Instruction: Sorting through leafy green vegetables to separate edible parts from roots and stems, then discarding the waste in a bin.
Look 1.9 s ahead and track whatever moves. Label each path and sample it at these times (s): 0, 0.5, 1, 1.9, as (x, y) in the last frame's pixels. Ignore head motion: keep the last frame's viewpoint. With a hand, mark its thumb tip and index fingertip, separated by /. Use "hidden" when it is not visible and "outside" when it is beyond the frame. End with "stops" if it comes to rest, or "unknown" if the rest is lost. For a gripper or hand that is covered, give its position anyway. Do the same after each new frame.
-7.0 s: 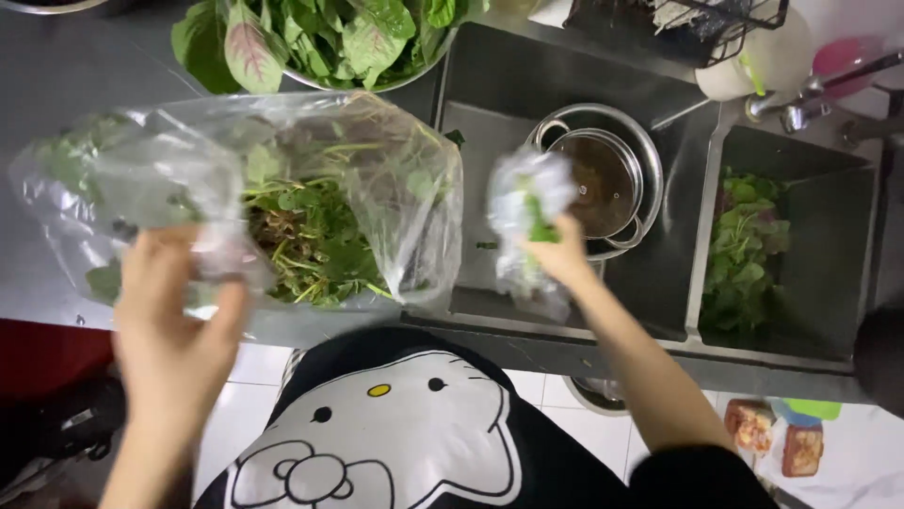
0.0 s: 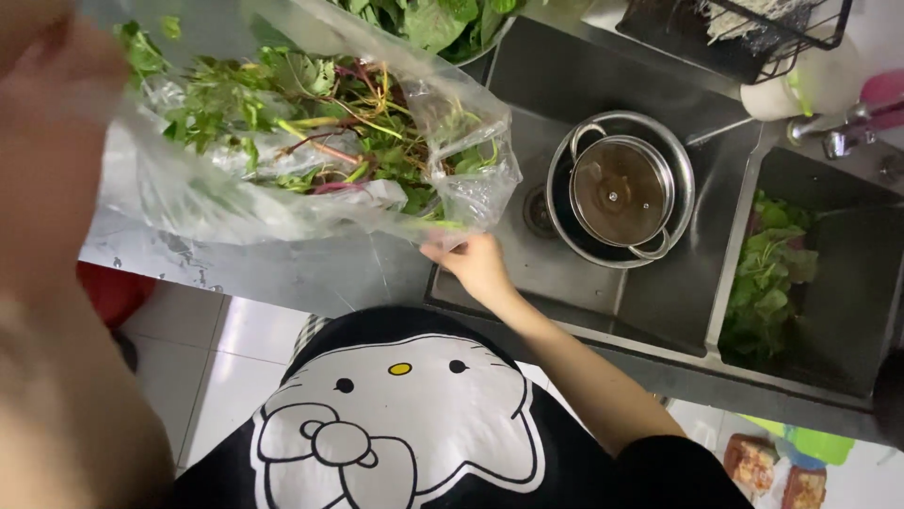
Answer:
large clear plastic bag of vegetable scraps: (304, 134) hidden hidden (281, 202)
right hand: (427, 255)/(432, 250) (470, 227)/(469, 221) (464, 239)/(467, 236) (538, 155)/(538, 142)

